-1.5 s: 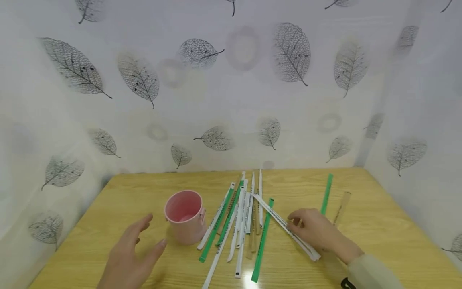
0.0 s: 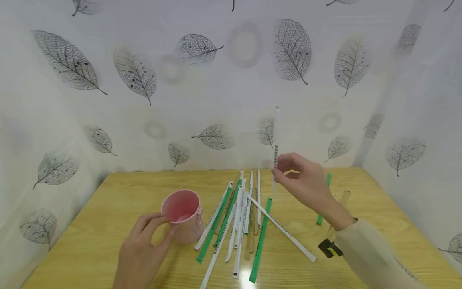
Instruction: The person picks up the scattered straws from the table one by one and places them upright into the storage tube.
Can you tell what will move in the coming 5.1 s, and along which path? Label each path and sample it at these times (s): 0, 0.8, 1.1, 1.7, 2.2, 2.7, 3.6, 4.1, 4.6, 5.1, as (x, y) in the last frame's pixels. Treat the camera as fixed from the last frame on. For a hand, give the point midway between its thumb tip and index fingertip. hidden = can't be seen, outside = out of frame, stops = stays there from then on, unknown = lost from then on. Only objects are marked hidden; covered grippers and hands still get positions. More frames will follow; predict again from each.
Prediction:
white wrapped straw: (276, 154) (210, 155) (197, 161) (190, 172) (198, 199) stops
white wrapped straw: (281, 227) (281, 227) (281, 227) (281, 227) (281, 227) (281, 227) (280, 226) (281, 224) (264, 202) (241, 171)
right hand: (274, 170) (206, 169) (193, 174) (187, 186) (193, 181) (237, 170) (271, 223) (271, 220) unknown

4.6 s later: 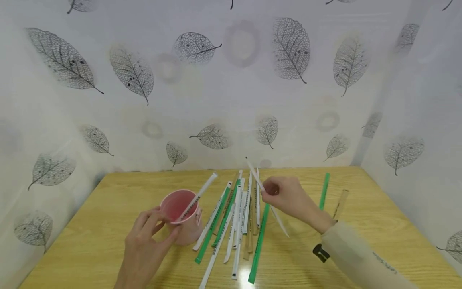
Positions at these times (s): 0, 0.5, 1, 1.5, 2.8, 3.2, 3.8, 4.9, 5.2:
white wrapped straw: (263, 203) (240, 172) (203, 164) (186, 180) (168, 221) stops
green wrapped straw: (260, 239) (260, 239) (260, 239) (260, 239) (260, 239) (261, 239) (281, 239) (244, 176) (219, 165)

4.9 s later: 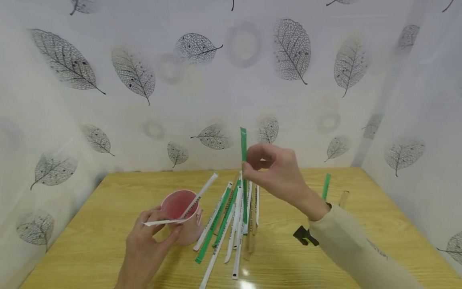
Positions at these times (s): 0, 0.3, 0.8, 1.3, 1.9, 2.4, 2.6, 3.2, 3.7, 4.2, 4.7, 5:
green wrapped straw: (245, 176) (220, 164) (187, 166) (183, 186) (181, 195) stops
white wrapped straw: (258, 199) (258, 199) (258, 199) (258, 199) (258, 199) (258, 199) (258, 199) (258, 199) (259, 198) (271, 197) (276, 192) (266, 165)
right hand: (242, 165) (220, 157) (187, 159) (181, 189) (180, 203) (206, 173) (231, 162) (256, 179) (262, 199) (269, 194) (275, 192) (265, 175)

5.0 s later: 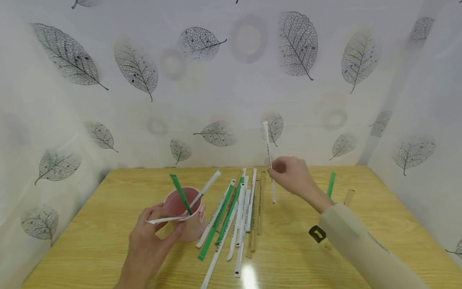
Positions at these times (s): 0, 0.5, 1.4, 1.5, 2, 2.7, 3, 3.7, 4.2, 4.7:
white wrapped straw: (270, 163) (244, 156) (193, 176) (190, 180) (186, 200) (179, 215) stops
brown wrapped straw: (256, 205) (256, 205) (256, 205) (256, 205) (256, 205) (256, 205) (256, 211) (264, 209) (257, 180) (236, 164)
right hand: (269, 173) (240, 172) (193, 196) (192, 200) (191, 209) (246, 192) (253, 206) (260, 205) (255, 178) (233, 175)

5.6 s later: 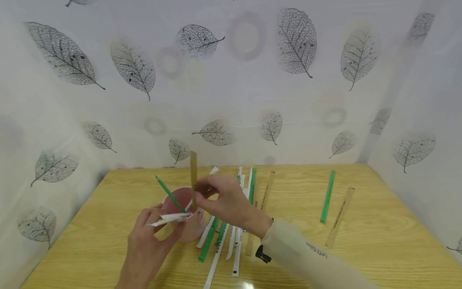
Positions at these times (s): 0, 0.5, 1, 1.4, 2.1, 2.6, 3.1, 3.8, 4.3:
brown wrapped straw: (194, 181) (189, 202) stops
brown wrapped straw: (266, 199) (266, 199) (266, 199) (266, 199) (266, 199) (267, 184) (266, 190) (276, 203) (273, 201)
brown wrapped straw: (250, 245) (250, 245) (250, 245) (250, 245) (250, 245) (256, 229) (269, 221) (273, 224) (280, 224)
white wrapped straw: (250, 183) (250, 183) (250, 183) (250, 183) (250, 183) (250, 193) (251, 200) stops
left hand: (177, 222) (177, 223) (176, 223) (177, 222) (175, 224) (175, 223) (176, 223) (176, 213) (196, 208)
right hand: (194, 193) (191, 213) (201, 208) (235, 212) (241, 221) (251, 216) (265, 215) (272, 202) (272, 200)

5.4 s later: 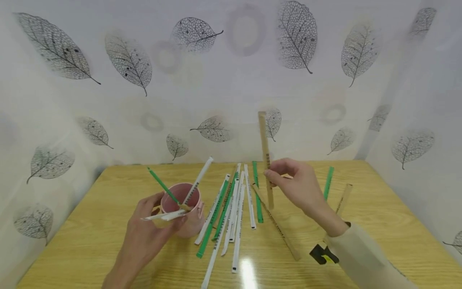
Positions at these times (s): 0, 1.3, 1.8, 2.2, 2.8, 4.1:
brown wrapped straw: (266, 161) (217, 156) (213, 162) (207, 164) (200, 192) (190, 205)
right hand: (264, 173) (211, 174) (206, 177) (201, 181) (202, 196) (278, 225)

